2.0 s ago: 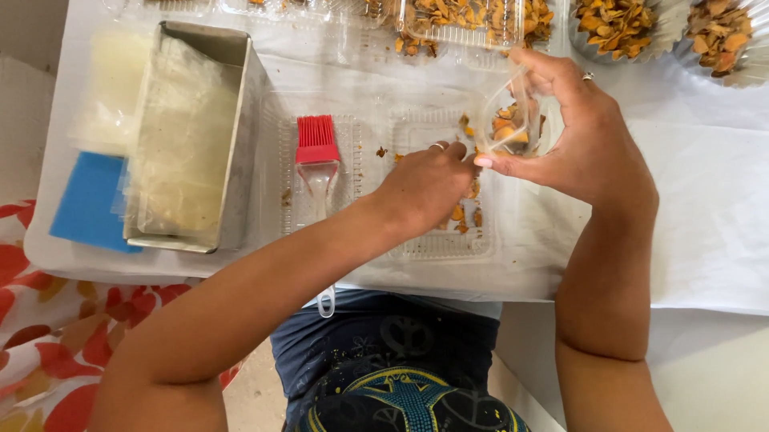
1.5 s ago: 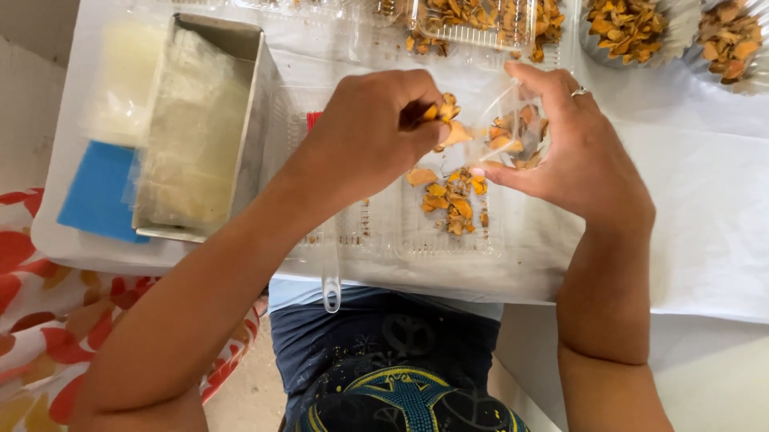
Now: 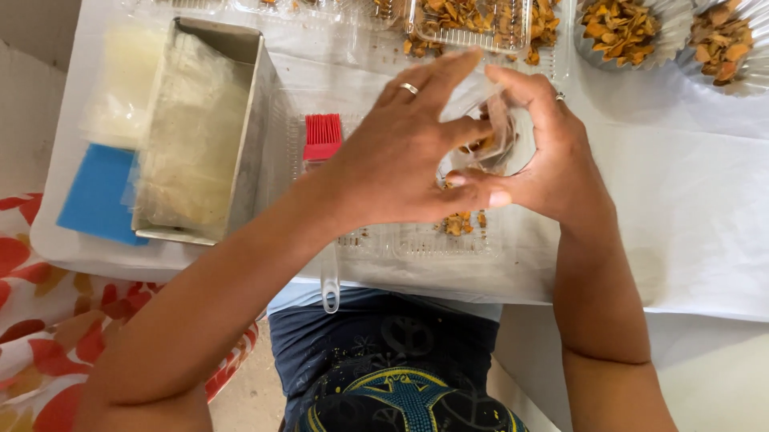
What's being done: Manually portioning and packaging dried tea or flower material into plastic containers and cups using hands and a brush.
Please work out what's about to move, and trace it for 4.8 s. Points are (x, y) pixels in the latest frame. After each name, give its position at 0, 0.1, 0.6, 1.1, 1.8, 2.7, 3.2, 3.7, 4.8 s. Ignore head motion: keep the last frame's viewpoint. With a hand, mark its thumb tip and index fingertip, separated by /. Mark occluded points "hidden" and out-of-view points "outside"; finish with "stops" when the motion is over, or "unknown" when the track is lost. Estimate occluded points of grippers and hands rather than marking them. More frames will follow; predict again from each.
small clear zip bag: (493, 130) (488, 128) (513, 129) (513, 129) (515, 136) (475, 144) (474, 144) (492, 140) (506, 124)
bunch of dried orange pieces: (457, 221) (457, 221) (457, 221) (472, 195) (452, 166) (454, 121) (450, 133) (486, 144) (503, 129)
left hand: (499, 200)/(486, 139) (497, 202)/(493, 146) (473, 127)/(471, 96) (458, 216)/(453, 192) (430, 168)/(435, 156) (468, 127)/(453, 125) (443, 135)/(456, 135) (480, 195)/(474, 140) (455, 130)/(456, 116)
right hand: (453, 182)/(492, 72) (458, 179)/(496, 75) (489, 181)/(515, 70) (490, 180)/(511, 76) (491, 185)/(507, 81) (443, 192)/(474, 83) (449, 194)/(470, 87) (459, 189)/(479, 83) (480, 180)/(518, 61)

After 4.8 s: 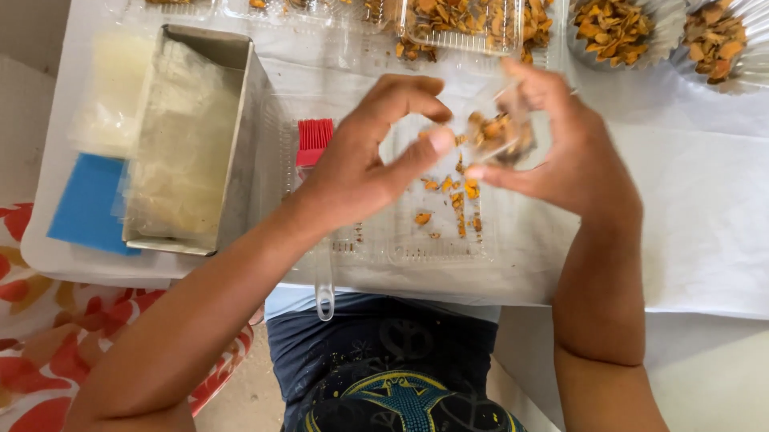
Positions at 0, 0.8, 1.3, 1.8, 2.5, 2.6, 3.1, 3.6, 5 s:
small clear zip bag: (499, 127) (527, 117) (517, 125) (513, 133) (489, 138) (487, 139) (489, 143) (470, 156) (532, 113)
bunch of dried orange pieces: (495, 132) (523, 120) (513, 128) (508, 135) (483, 143) (481, 145) (485, 149) (473, 164) (527, 116)
left hand: (445, 136)/(446, 121) (423, 170)/(447, 164) (440, 214)/(439, 188) (424, 193)/(442, 192) (460, 132)/(462, 126) (461, 123)/(463, 117) (465, 142)/(460, 126) (486, 160)/(452, 148) (492, 205)/(475, 153)
right hand: (474, 183)/(509, 64) (497, 163)/(542, 53) (488, 170)/(527, 59) (486, 180)/(510, 69) (465, 189)/(486, 86) (460, 193)/(486, 84) (462, 194)/(484, 86) (445, 199)/(460, 112) (495, 154)/(557, 50)

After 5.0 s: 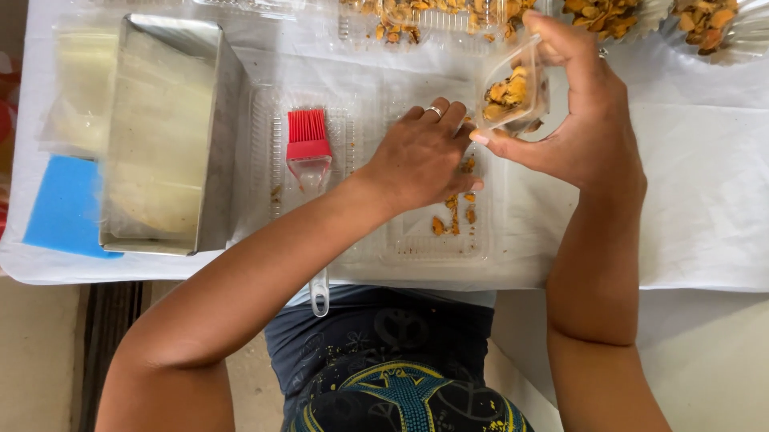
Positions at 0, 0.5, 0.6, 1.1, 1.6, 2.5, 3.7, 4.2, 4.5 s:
small clear zip bag: (513, 90) (511, 90) (510, 90) (504, 92) (501, 95) (498, 100) (498, 102) (475, 123) (478, 119)
bunch of dried orange pieces: (508, 94) (509, 94) (509, 93) (503, 96) (500, 98) (497, 104) (496, 107) (471, 127) (475, 124)
left hand: (480, 188)/(461, 136) (453, 198)/(450, 164) (448, 199)/(458, 155) (465, 234)/(456, 164) (465, 199)/(465, 160) (447, 210)/(441, 180) (417, 162)/(420, 166) (449, 100)/(444, 119) (431, 94)/(455, 116)
right hand: (478, 136)/(536, 21) (474, 137)/(535, 24) (475, 138)/(533, 22) (470, 140)/(524, 25) (468, 140)/(516, 28) (467, 144)/(507, 30) (467, 150)/(504, 39) (450, 175)/(467, 66) (459, 165)/(464, 63)

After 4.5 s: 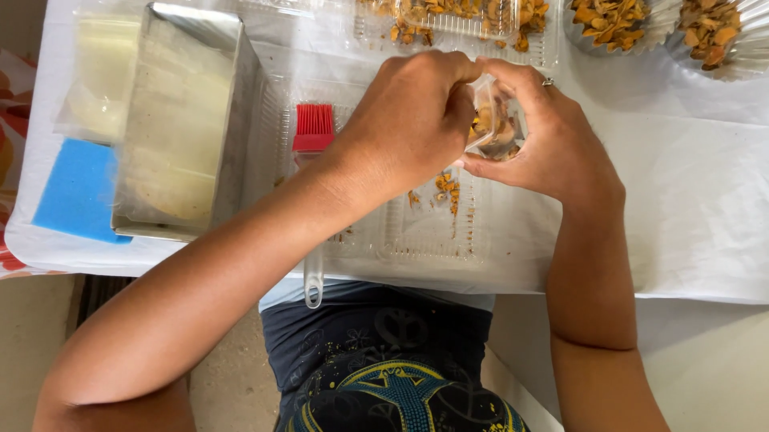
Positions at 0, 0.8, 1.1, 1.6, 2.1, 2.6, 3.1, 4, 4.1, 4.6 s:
small clear zip bag: (493, 120) (507, 97) (508, 99) (483, 110) (484, 112) (493, 108) (485, 120) (494, 115) (516, 101) (510, 103)
bunch of dried orange pieces: (489, 125) (501, 99) (501, 101) (477, 113) (478, 115) (487, 112) (485, 125) (492, 118) (514, 103) (508, 106)
left hand: (452, 92)/(473, 115) (448, 197)/(448, 193) (415, 185)/(430, 186) (429, 188)/(442, 191) (443, 208)/(452, 212) (449, 198)/(457, 206) (473, 90)/(483, 102) (460, 81)/(439, 94) (428, 116)/(437, 124) (439, 199)/(446, 188)
right hand: (471, 164)/(482, 64) (477, 136)/(524, 42) (477, 138)/(525, 38) (458, 152)/(490, 53) (458, 156)/(492, 55) (467, 152)/(500, 47) (466, 156)/(496, 74) (464, 158)/(506, 64) (483, 141)/(534, 52) (480, 142)/(526, 54)

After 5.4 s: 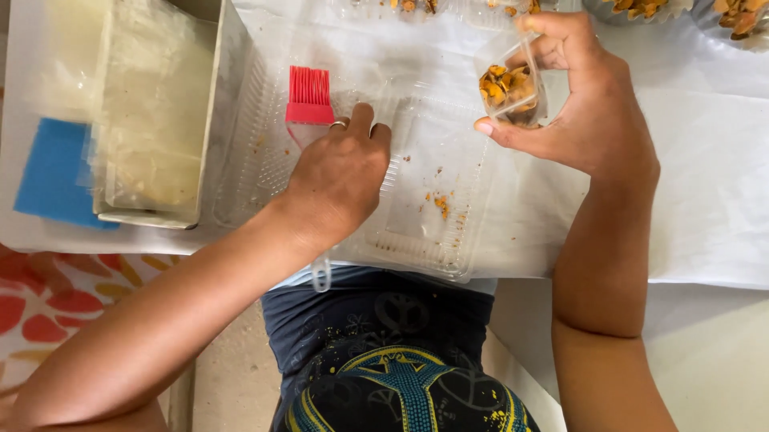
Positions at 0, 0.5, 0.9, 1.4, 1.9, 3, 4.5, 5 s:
small clear zip bag: (511, 84) (511, 84) (512, 82) (515, 80) (512, 85) (510, 104) (515, 77) (507, 98)
bunch of dried orange pieces: (507, 88) (508, 88) (508, 87) (510, 83) (506, 87) (505, 107) (507, 79) (501, 102)
left hand: (344, 172)/(370, 152) (344, 151)/(363, 148) (420, 176)/(424, 162) (451, 226)/(442, 183) (437, 191)/(442, 202) (498, 104)/(483, 89) (444, 174)/(448, 189) (467, 105)/(474, 91)
right hand: (478, 130)/(527, 23) (478, 130)/(527, 23) (479, 128)/(526, 27) (480, 127)/(531, 18) (476, 130)/(524, 23) (486, 154)/(511, 42) (478, 124)/(537, 9) (476, 143)/(520, 24)

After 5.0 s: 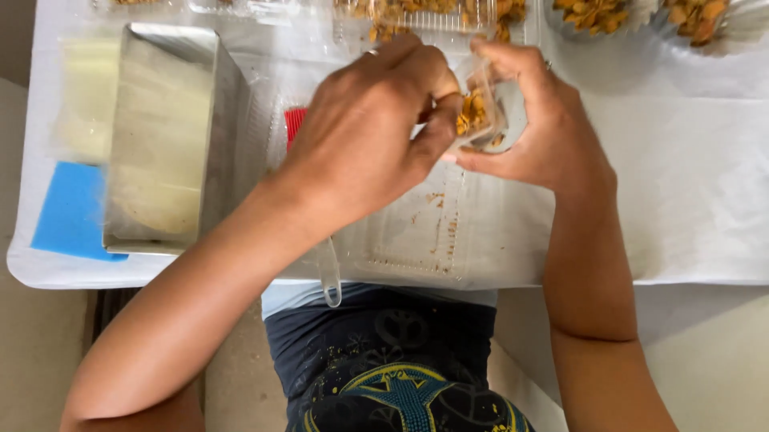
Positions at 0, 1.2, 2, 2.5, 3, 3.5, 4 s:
small clear zip bag: (477, 110) (496, 92) (516, 122) (525, 110) (491, 143) (534, 163) (476, 167)
bunch of dried orange pieces: (472, 114) (492, 92) (508, 137) (517, 124) (490, 151) (525, 178) (466, 184)
left hand: (436, 118)/(439, 106) (464, 125)/(475, 88) (491, 135)/(511, 126) (494, 99)/(510, 48) (430, 123)/(473, 107) (451, 151)/(488, 128) (416, 176)/(428, 166)
right hand: (454, 153)/(481, 44) (445, 105)/(528, 23) (561, 77)/(511, 68) (586, 62)/(533, 74) (507, 102)/(507, 102) (591, 113)/(559, 105) (517, 126)/(520, 143)

